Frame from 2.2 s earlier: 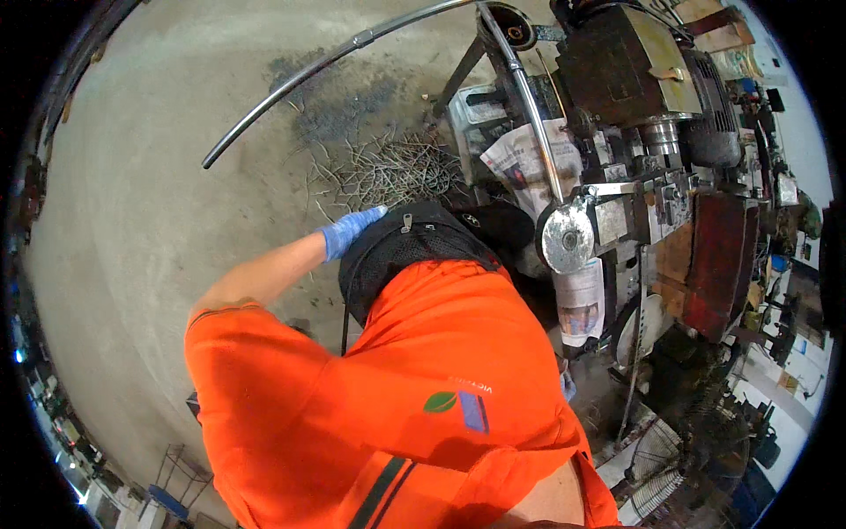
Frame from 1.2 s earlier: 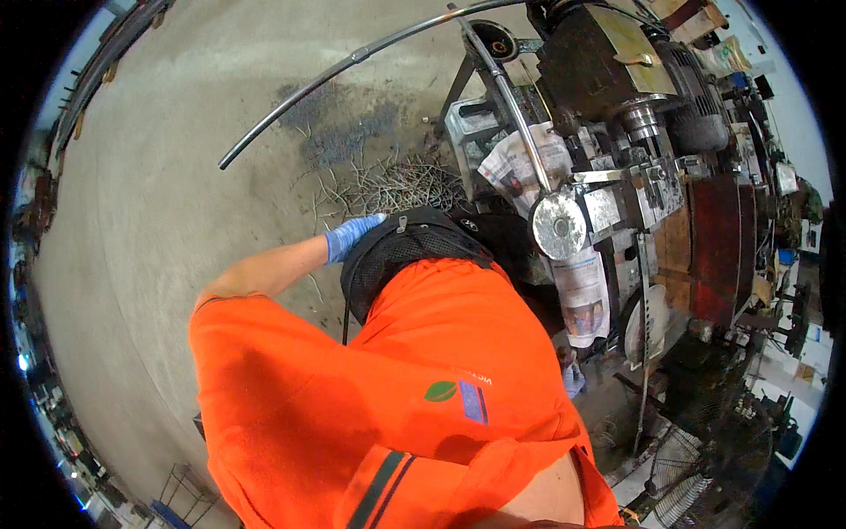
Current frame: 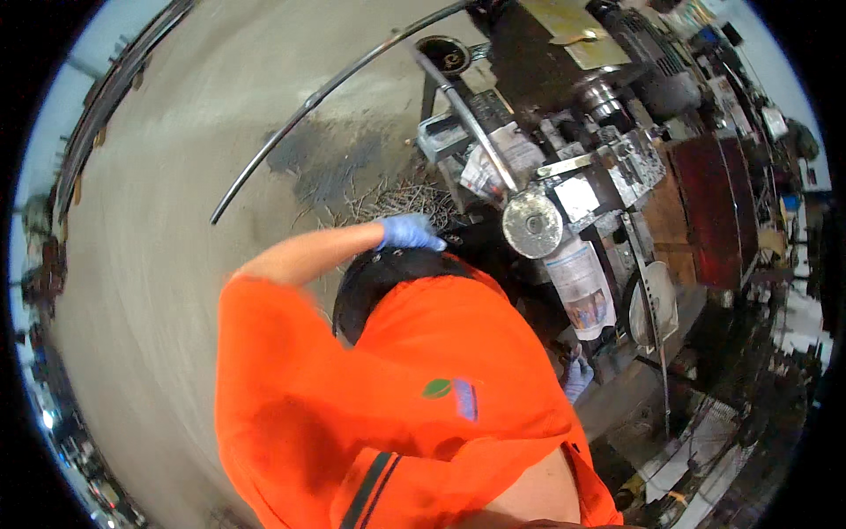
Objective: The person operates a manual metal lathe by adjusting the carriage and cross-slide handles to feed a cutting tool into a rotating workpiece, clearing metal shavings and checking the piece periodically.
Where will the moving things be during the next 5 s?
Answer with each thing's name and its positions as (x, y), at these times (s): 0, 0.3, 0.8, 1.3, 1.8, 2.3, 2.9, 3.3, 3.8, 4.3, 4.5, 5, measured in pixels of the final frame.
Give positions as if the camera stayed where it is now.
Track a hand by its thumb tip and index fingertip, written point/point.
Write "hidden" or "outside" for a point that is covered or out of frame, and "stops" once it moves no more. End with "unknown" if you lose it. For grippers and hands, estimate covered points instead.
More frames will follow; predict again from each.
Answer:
long bent steel clamping lever: (350, 71) (350, 71) (350, 71) (350, 71) (350, 71) (350, 71) (366, 59) (366, 69) (363, 71) (366, 67) (353, 61) (338, 40)
small shiny metal bushing: (576, 352) (578, 344) (615, 266) (607, 250) (597, 222) (594, 208) (613, 125) hidden hidden hidden hidden hidden
left hand: (444, 248)/(425, 248) (409, 245)/(391, 253) (357, 267)/(351, 276) (446, 201)/(448, 216) (586, 212)/(587, 233) (586, 202)/(563, 206) (379, 56)/(364, 52) (344, 98)/(329, 106) (344, 100)/(329, 103) (341, 99)/(324, 100) (314, 81)/(307, 80) (306, 58)/(298, 61)
right hand: (576, 348)/(569, 352) (577, 342)/(571, 342) (585, 285)/(600, 272) (574, 275)/(591, 257) (569, 250)/(586, 231) (561, 231)/(567, 210) (593, 135)/(606, 138) (587, 132)/(606, 135) (588, 129)/(606, 135) (581, 118)/(602, 131) (581, 118)/(601, 134) (605, 127)/(617, 139)

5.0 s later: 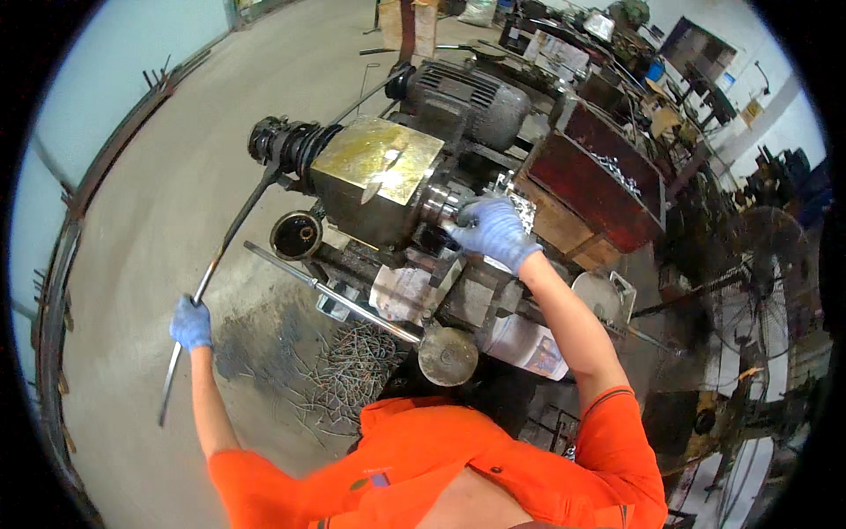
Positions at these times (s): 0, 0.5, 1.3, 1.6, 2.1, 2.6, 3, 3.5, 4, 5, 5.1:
long bent steel clamping lever: (211, 268) (226, 280) (220, 287) stops
carriage feed lever with large disc: (641, 335) (642, 329) (638, 340) (636, 344) (636, 345) (636, 345) (634, 347) (618, 369) (621, 375) (610, 387) (609, 386)
lathe carriage with steel tool block: (508, 220) (508, 220) (497, 229) (498, 230) (499, 231) (497, 229) (497, 228) (483, 226) (487, 225) stops
wooden-handled brush: (381, 173) (381, 173) (381, 166) (384, 173) (415, 213) (442, 240) (390, 179) (395, 184) stops
left hand: (197, 301)/(193, 305) (251, 280)/(238, 267) (369, 200)/(364, 178) (370, 209)/(364, 188) (406, 231)/(403, 212) (436, 259)/(437, 240) (382, 205)/(378, 184) (293, 312)/(290, 318) (318, 298)/(314, 289) (284, 257)/(286, 259) (283, 257)/(285, 259)
right hand: (457, 229)/(475, 225) (632, 313)/(638, 310) (633, 345)/(645, 338) (632, 348)/(643, 346) (633, 347)/(643, 348) (632, 346)/(642, 347) (631, 349)/(641, 349) (626, 390)/(632, 393) (629, 395)/(634, 398) (618, 458)/(623, 462) (615, 458)/(622, 462)

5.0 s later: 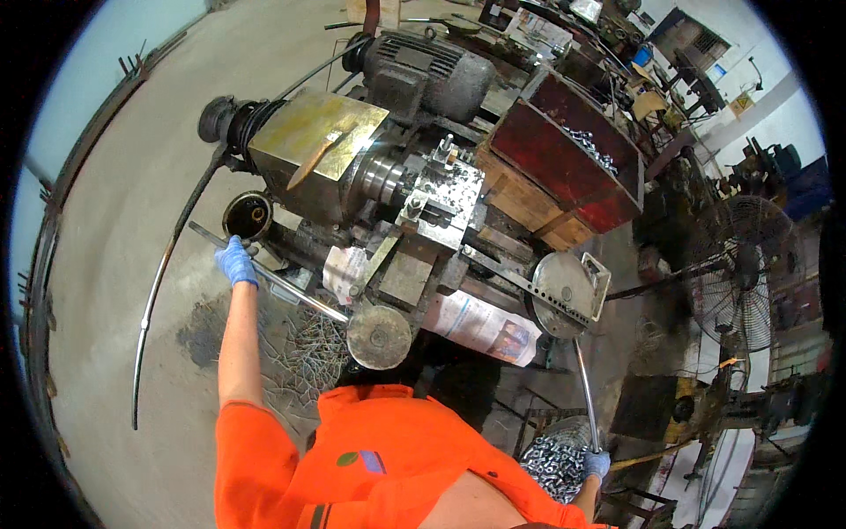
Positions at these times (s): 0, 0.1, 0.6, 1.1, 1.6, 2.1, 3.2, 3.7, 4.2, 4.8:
right hand: (591, 451)/(597, 455) (587, 451)/(596, 456) (586, 453)/(592, 458) (582, 457)/(589, 462) (578, 461)/(588, 464) (578, 461)/(587, 465) (579, 460)/(590, 465) (578, 464)/(590, 466) stops

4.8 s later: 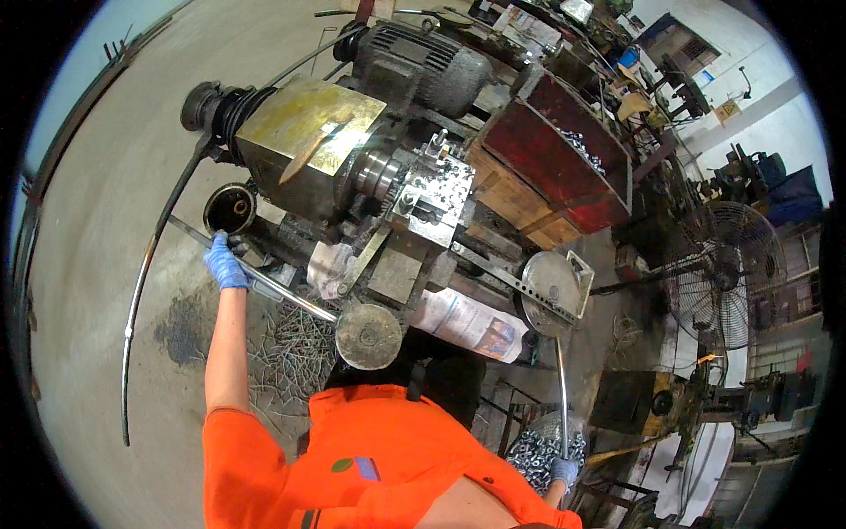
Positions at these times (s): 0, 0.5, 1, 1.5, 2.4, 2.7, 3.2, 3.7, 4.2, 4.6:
long bent steel clamping lever: (141, 274) (141, 274) (141, 274) (141, 274) (141, 274) (141, 274) (141, 274) (141, 274) (150, 258) (153, 254)
carriage feed lever with large disc: (562, 372) (561, 373) (561, 373) (560, 373) (593, 309) (600, 312) stops
left hand: (223, 230)/(226, 233) (222, 230)/(227, 233) (222, 229)/(226, 233) (223, 231)/(228, 233) (226, 235)/(232, 239) (240, 263)/(237, 263) (271, 283)/(266, 286) (203, 261)/(199, 254) (141, 274)/(136, 277) (145, 269)/(143, 285)
right hand: (559, 460)/(569, 462) (556, 458)/(566, 465) (553, 458)/(566, 462) (557, 457)/(562, 461) (597, 314)/(616, 307) (568, 350)/(586, 348) (557, 348)/(562, 351) (435, 182)/(452, 190) (400, 163)/(410, 169) (367, 189)/(387, 188)

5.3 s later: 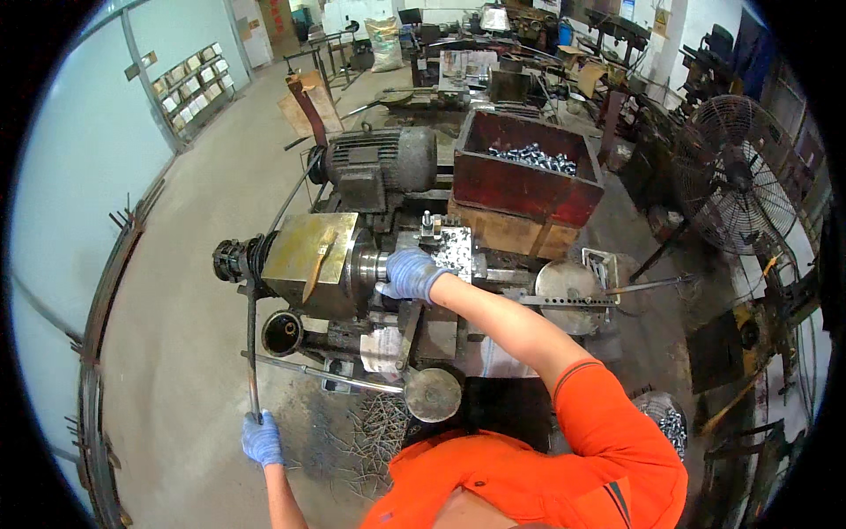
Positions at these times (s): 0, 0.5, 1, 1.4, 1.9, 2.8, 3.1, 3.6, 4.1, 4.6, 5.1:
long bent steel clamping lever: (251, 370) (251, 370) (248, 399) stops
wooden-handled brush: (319, 263) (319, 263) (319, 266) (389, 285) (374, 294) (314, 260) stops
small shiny metal bushing: hidden hidden hidden hidden hidden hidden hidden hidden hidden (541, 358) (467, 359)
left hand: (264, 414)/(259, 422) (262, 405)/(248, 402) (315, 284)/(295, 266) (381, 306)/(375, 292) (370, 317)/(363, 303) (343, 353)/(337, 354) (344, 351)/(340, 353) (345, 350)/(341, 353) (347, 351)/(343, 350) (450, 343)/(450, 343) (468, 353)/(475, 362)
right hand: (380, 289)/(399, 277) (453, 219)/(465, 208) (505, 314)/(510, 294) (552, 358)/(556, 348) (546, 359)/(549, 349) (616, 414)/(618, 420) (644, 421)/(642, 428) (626, 423)/(631, 427) (620, 423)/(630, 425) (537, 382)/(541, 372) (470, 390)/(472, 373)

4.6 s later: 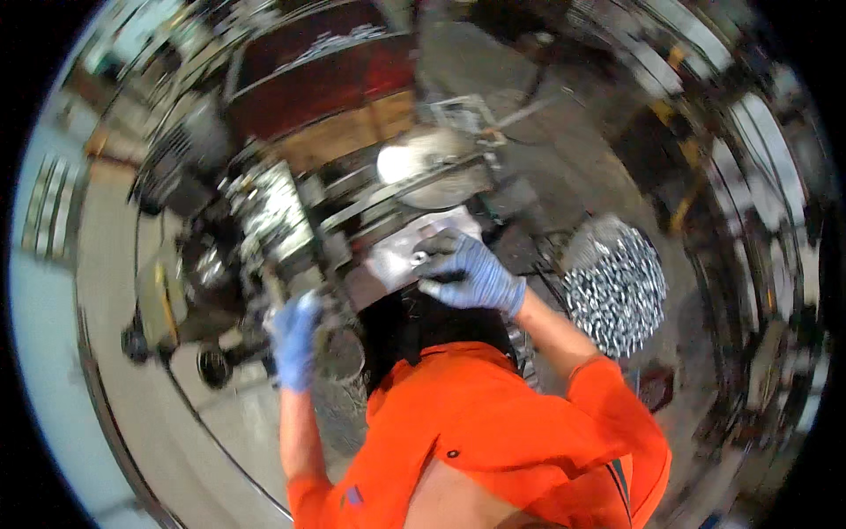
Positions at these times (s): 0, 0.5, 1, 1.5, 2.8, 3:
long bent steel clamping lever: (198, 419) (198, 419) (198, 419) (198, 419) (220, 439) (226, 445)
small shiny metal bushing: (419, 258) (328, 312) (299, 308) (314, 307) hidden hidden
left hand: (309, 301)/(318, 296) (324, 306)/(342, 308) (251, 314)/(267, 310) (313, 323)/(314, 298) (253, 461)/(257, 463) (261, 468)/(254, 472)
right hand: (431, 286)/(426, 273) (351, 344)/(341, 325) (320, 339)/(313, 319) (332, 269)/(325, 290) (245, 281)/(253, 254) (240, 286)/(248, 258)

